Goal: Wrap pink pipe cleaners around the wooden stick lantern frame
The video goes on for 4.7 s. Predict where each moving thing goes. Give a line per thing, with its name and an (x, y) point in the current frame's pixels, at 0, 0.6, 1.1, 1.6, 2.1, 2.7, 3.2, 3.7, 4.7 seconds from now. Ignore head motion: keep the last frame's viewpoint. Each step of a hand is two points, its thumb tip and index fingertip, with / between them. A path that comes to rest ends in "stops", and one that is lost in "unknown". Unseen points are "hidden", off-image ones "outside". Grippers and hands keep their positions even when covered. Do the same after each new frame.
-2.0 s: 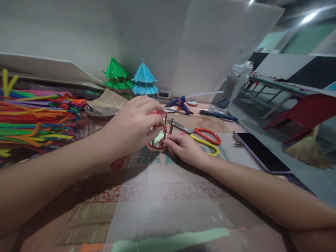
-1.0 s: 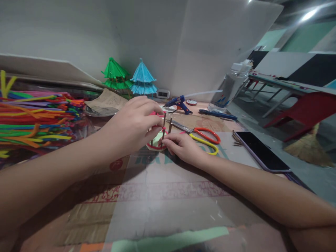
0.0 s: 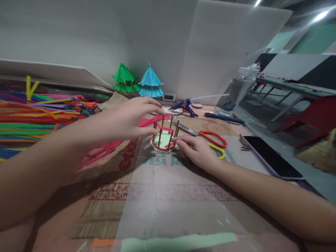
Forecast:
pink pipe cleaner: (170, 146) (172, 145) (178, 140) (178, 140) (178, 140) (178, 140) (178, 140) (179, 139) (205, 94)
left hand: (160, 131)/(163, 117) (161, 133)/(165, 121) (165, 136)/(169, 125) (170, 136)/(170, 128) (168, 136)/(172, 127) (168, 137)/(170, 128) (166, 141)/(153, 105) (171, 144)/(160, 113) (167, 144)/(164, 129)
right hand: (176, 142)/(170, 145) (180, 139)/(178, 144) (171, 121)/(172, 124) (174, 127)/(171, 130) (171, 128)/(172, 133) (173, 126)/(173, 130) (192, 120)/(194, 126) (182, 140)/(179, 134) (209, 111)/(205, 108)

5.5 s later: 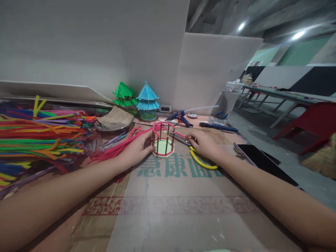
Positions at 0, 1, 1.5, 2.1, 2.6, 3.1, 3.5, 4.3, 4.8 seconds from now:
pink pipe cleaner: (181, 136) (181, 136) (181, 136) (187, 123) (177, 149) (177, 151) (177, 153) (176, 146) (178, 148)
left hand: (157, 146)/(160, 137) (161, 152)/(163, 135) (163, 155)/(162, 141) (155, 151)/(162, 139) (161, 157)/(164, 164) (165, 153)/(159, 165) (160, 149)/(159, 160) (159, 148)/(151, 158) (160, 150)/(152, 160)
right hand: (190, 139)/(185, 138) (190, 139)/(186, 139) (190, 139)/(185, 139) (197, 131)/(190, 125) (200, 152)/(190, 152) (198, 153)/(187, 154) (199, 154)/(188, 154) (197, 144)/(192, 143) (197, 144)/(195, 147)

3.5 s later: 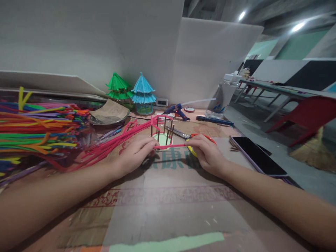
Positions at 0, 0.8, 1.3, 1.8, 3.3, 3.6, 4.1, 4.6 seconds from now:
pink pipe cleaner: (173, 146) (172, 139) (174, 141) (171, 147) (162, 127) stops
left hand: (157, 142)/(155, 153) (156, 140)/(147, 151) (156, 143)/(148, 153) (157, 147)/(153, 157) (155, 126)/(158, 126) stops
right hand: (195, 147)/(184, 146) (194, 137)/(189, 136) (193, 137)/(191, 140) (180, 147)/(174, 146) (169, 123)/(164, 127) (168, 125)/(164, 128) stops

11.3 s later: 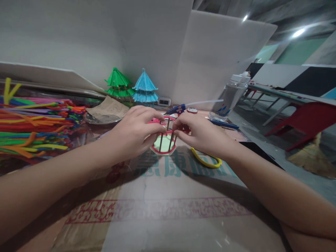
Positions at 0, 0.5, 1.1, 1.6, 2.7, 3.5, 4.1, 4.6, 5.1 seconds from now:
pink pipe cleaner: (169, 132) (172, 127) (177, 124) (173, 129) (178, 78) (190, 115) (191, 124) (189, 119) (176, 166)
scissors with yellow and orange handles: (197, 150) (197, 150) (197, 150) (197, 150) (196, 145) (207, 153) (202, 160) (199, 154) (213, 125)
left hand: (161, 130)/(167, 131) (164, 134)/(175, 125) (171, 141)/(185, 122) (175, 131)/(176, 132) (150, 93)/(146, 103) (163, 114)/(156, 123) (169, 130)/(162, 137) (171, 125)/(162, 134) (160, 112)/(155, 118)
right hand: (178, 132)/(176, 134) (176, 128)/(177, 130) (183, 120)/(183, 125) (180, 124)/(180, 131) (199, 147)/(193, 140) (190, 163)/(182, 145) (195, 180)/(177, 151) (177, 165)/(183, 147) (196, 126)/(197, 123)

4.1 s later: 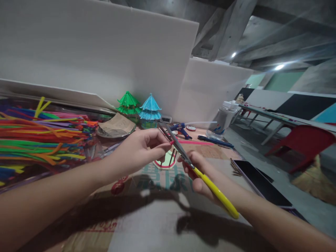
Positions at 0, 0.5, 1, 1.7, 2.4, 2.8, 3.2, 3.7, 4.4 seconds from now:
pink pipe cleaner: (189, 143) (188, 139) (177, 178) (177, 178) (180, 182) (184, 181) (188, 180) (192, 179) (192, 179)
short pink pipe cleaner piece: hidden hidden (165, 131) (152, 135) (153, 137) (155, 137) (156, 138) stops
scissors with yellow and orange handles: (197, 172) (195, 168) (207, 144) (189, 149) (196, 154) stops
left hand: (172, 147)/(166, 153) (175, 143)/(167, 150) (165, 132)/(161, 137) (149, 132)/(148, 133) (152, 137)/(151, 139) (153, 138)/(152, 140) (154, 139)/(154, 142) (157, 141)/(154, 143) (157, 142)/(155, 145)
right hand: (192, 188)/(177, 165) (178, 176)/(183, 162) (193, 144)/(194, 141) (188, 158)/(192, 162) (192, 184)/(189, 188) (171, 176)/(161, 171) (164, 176)/(164, 178) (187, 166)/(195, 174) (198, 156)/(201, 163)

